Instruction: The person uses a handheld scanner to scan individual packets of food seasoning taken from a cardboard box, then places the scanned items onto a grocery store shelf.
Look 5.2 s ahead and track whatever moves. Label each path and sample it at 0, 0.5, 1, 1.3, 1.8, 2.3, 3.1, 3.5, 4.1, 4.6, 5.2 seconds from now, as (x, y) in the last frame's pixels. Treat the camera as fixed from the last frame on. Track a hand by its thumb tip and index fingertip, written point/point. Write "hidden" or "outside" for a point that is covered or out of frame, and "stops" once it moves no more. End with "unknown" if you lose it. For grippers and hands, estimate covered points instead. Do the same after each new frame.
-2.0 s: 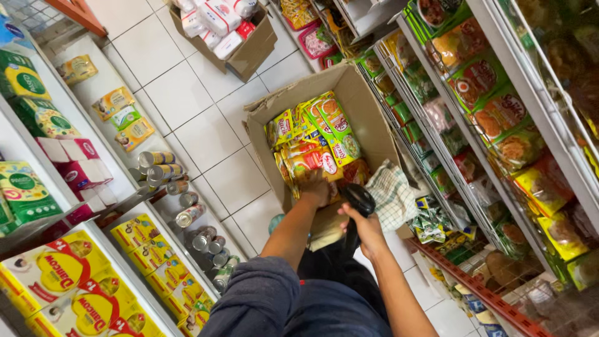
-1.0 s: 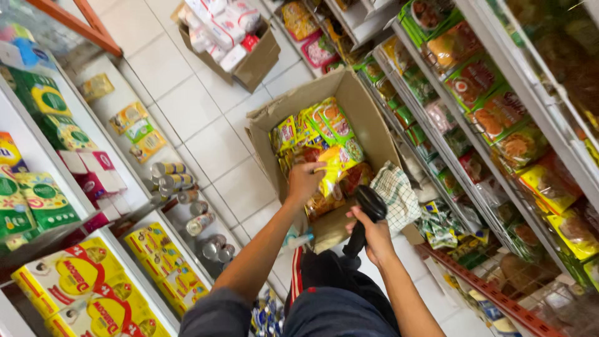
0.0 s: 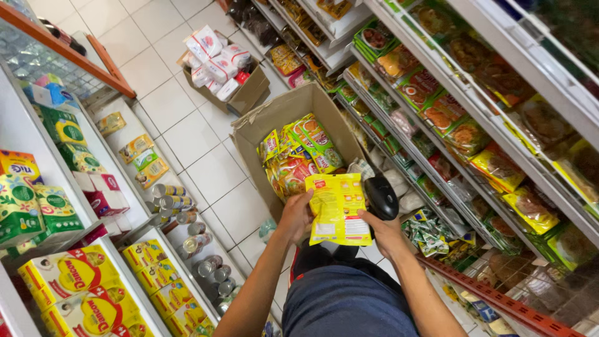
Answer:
black handheld barcode scanner: (381, 198) (385, 188) (423, 185) (413, 216) (493, 234) (444, 270) (454, 253) (470, 241) (421, 215) (414, 193) (485, 242)
checkered cloth: (360, 184) (360, 184) (386, 184) (393, 206) (489, 234) (475, 248) (461, 278) (484, 278) (436, 255) (401, 214) (472, 235)
yellow Sasa seasoning packet: (338, 209) (321, 205) (331, 204) (359, 201) (427, 238) (418, 220) (401, 225) (409, 244) (365, 216) (329, 217) (424, 220)
left hand: (311, 192)/(321, 195) (316, 211)/(317, 200) (312, 201)/(329, 196) (357, 195)/(371, 196) (429, 224)/(440, 220) (414, 220)/(431, 218) (394, 223)/(406, 216) (414, 221)/(421, 221) (343, 203)/(350, 194) (309, 214)/(319, 203) (421, 241)/(417, 214)
right hand: (360, 215)/(363, 202) (366, 195)/(377, 191) (399, 194)/(410, 193) (396, 232)/(409, 217) (465, 237)/(480, 229) (435, 283)/(444, 262) (438, 270)/(452, 251) (450, 265)/(445, 243) (405, 227)/(412, 218) (396, 202)/(403, 197) (452, 248)/(461, 235)

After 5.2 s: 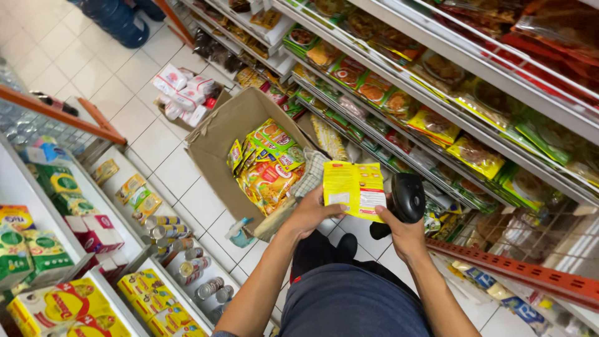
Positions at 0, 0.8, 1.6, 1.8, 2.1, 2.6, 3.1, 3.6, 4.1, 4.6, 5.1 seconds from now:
black handheld barcode scanner: (406, 198) (396, 213) (397, 200) (402, 201) (377, 227) (376, 229) (371, 231) (419, 203) (477, 217) (515, 237) outside
yellow Sasa seasoning packet: (354, 190) (355, 184) (354, 206) (353, 212) (349, 202) (349, 201) (346, 201) (377, 205) (407, 197) (446, 191) outside
left hand: (346, 207)/(345, 186) (340, 189)/(342, 184) (357, 213)/(354, 207) (348, 203)/(348, 200) (344, 200)/(343, 200) (342, 199)/(343, 200) (338, 200)/(340, 200) (376, 250)/(383, 243) (387, 180)/(388, 179) (429, 172)/(430, 168) outside
right hand: (378, 210)/(387, 197) (373, 217)/(383, 215) (370, 206)/(375, 202) (378, 210)/(390, 200) (380, 242)/(375, 221) (378, 246)/(373, 226) (368, 249)/(369, 230) (395, 213)/(392, 202) (433, 222)/(448, 194) (473, 225)/(492, 216) (588, 239)/outside

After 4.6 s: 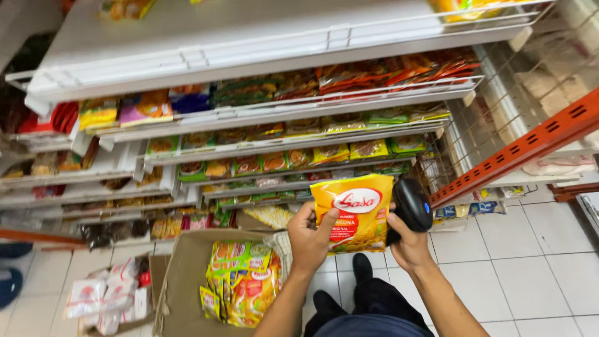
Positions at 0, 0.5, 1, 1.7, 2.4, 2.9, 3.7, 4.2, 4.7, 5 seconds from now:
black handheld barcode scanner: (412, 206) (474, 182) (587, 62) outside (592, 29) (381, 122) (264, 281) (256, 288) stops
yellow Sasa seasoning packet: (354, 213) (410, 136) outside outside outside hidden hidden hidden hidden hidden
yellow Sasa seasoning packet: (255, 292) (255, 292) (255, 292) (255, 292) (255, 292) (255, 292) (255, 292) (255, 292) (249, 312) (249, 309)
left hand: (335, 210)/(333, 207) (371, 135)/(375, 122) outside (514, 11)/outside (513, 24)/outside (336, 145)/(336, 140) (252, 303)/(255, 303) (255, 307)/(258, 311) (258, 309)/(258, 322) (256, 305)/(257, 311)
right hand: (388, 218)/(392, 204) (435, 182)/(447, 169) (535, 58)/(559, 41) (570, 23)/(596, 4) (542, 30)/(572, 18) (359, 141)/(353, 126) (265, 298)/(271, 294) (254, 306)/(257, 303) stops

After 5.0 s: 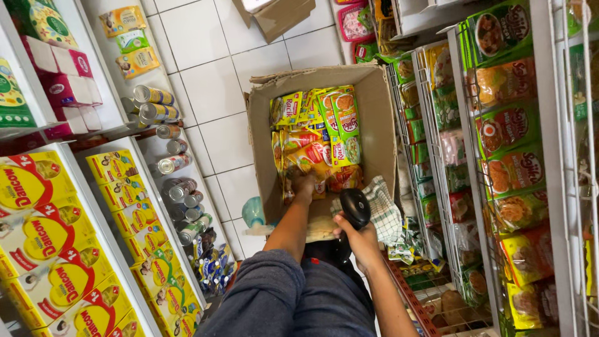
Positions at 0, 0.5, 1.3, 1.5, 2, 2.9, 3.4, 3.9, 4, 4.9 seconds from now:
black handheld barcode scanner: (354, 209) (365, 214) (437, 216) (425, 216) (393, 225) (429, 220) (439, 222) (408, 235) (384, 234) (379, 235)
checkered cloth: (382, 210) (382, 210) (382, 210) (382, 210) (382, 210) (389, 223) (391, 230) (358, 262) (340, 256) (357, 253)
yellow Sasa seasoning packet: (308, 159) (320, 174) (371, 205) (362, 222) (330, 193) (376, 201) (381, 211) (364, 195) (372, 190) (331, 202)
left hand: (315, 168)/(308, 167) (319, 176)/(320, 172) (315, 178)/(354, 189) (351, 206)/(360, 198) (323, 177)/(334, 178) (375, 210)/(388, 204) (362, 191)/(386, 191) (371, 178)/(379, 186) (369, 182)/(379, 190) (341, 184)/(363, 189)
right hand: (337, 218)/(337, 215) (346, 223)/(347, 217) (400, 219)/(420, 206) (394, 225)/(407, 208) (375, 227)/(396, 224) (397, 227)/(423, 214) (410, 228)/(417, 222) (380, 256)/(391, 234) (359, 259)/(374, 232) (361, 251)/(383, 230)

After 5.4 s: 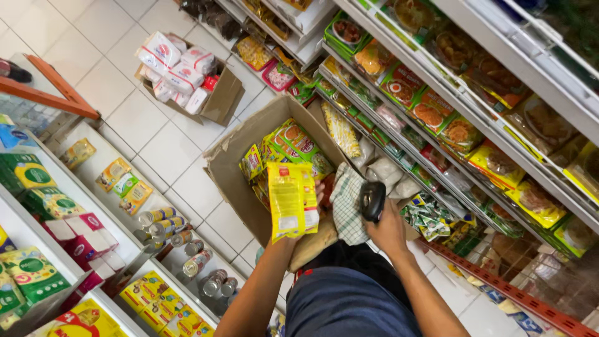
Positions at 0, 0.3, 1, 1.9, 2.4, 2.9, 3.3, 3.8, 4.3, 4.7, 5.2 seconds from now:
black handheld barcode scanner: (372, 201) (381, 204) (482, 245) (515, 287) (518, 281) (549, 325) (526, 311) (543, 260) outside outside (594, 325)
checkered cloth: (349, 204) (352, 204) (362, 188) stops
yellow Sasa seasoning packet: (293, 200) (302, 203) (402, 210) (435, 265) (435, 261) (453, 228) (446, 224) (457, 240) (461, 247) (471, 235) (490, 223)
left hand: (293, 184)/(311, 176) (300, 188)/(323, 184) (387, 207)/(410, 203) (496, 300)/(481, 285) (502, 294)/(485, 279) (494, 244)/(486, 245) (486, 238)/(479, 240) outside/(534, 333) (508, 253)/(505, 232) (526, 243)/(522, 238) (567, 226)/(550, 206)
right hand: (366, 216)/(376, 199) (369, 214)/(383, 203) (442, 246)/(454, 234) (490, 294)/(501, 282) (487, 284)/(497, 274) outside/(544, 317) (505, 328)/(521, 304) (511, 263)/(511, 251) (540, 293)/(568, 262) (567, 278)/(592, 268) (538, 299)/(556, 295)

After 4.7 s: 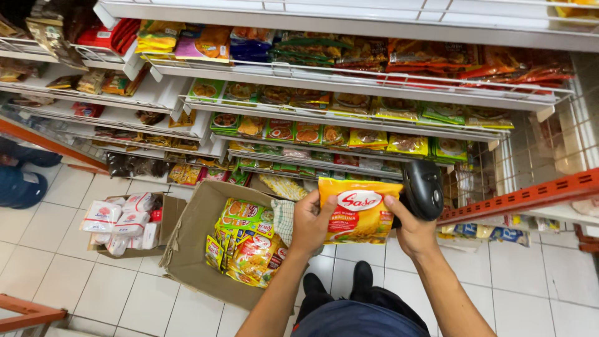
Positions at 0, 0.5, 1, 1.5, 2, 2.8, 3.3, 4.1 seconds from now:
black handheld barcode scanner: (422, 191) (426, 218) (517, 179) outside outside outside (494, 104) (276, 239)
yellow Sasa seasoning packet: (358, 211) (363, 196) (417, 124) outside outside outside outside hidden
left hand: (335, 197)/(341, 195) (341, 175)/(334, 169) (420, 155)/(393, 91) outside outside outside (419, 103)/(424, 96) (261, 258)/(259, 257)
right hand: (387, 201)/(396, 186) (390, 224)/(399, 215) (466, 181)/(485, 163) outside outside outside (449, 108)/(453, 94) (275, 256)/(276, 247)

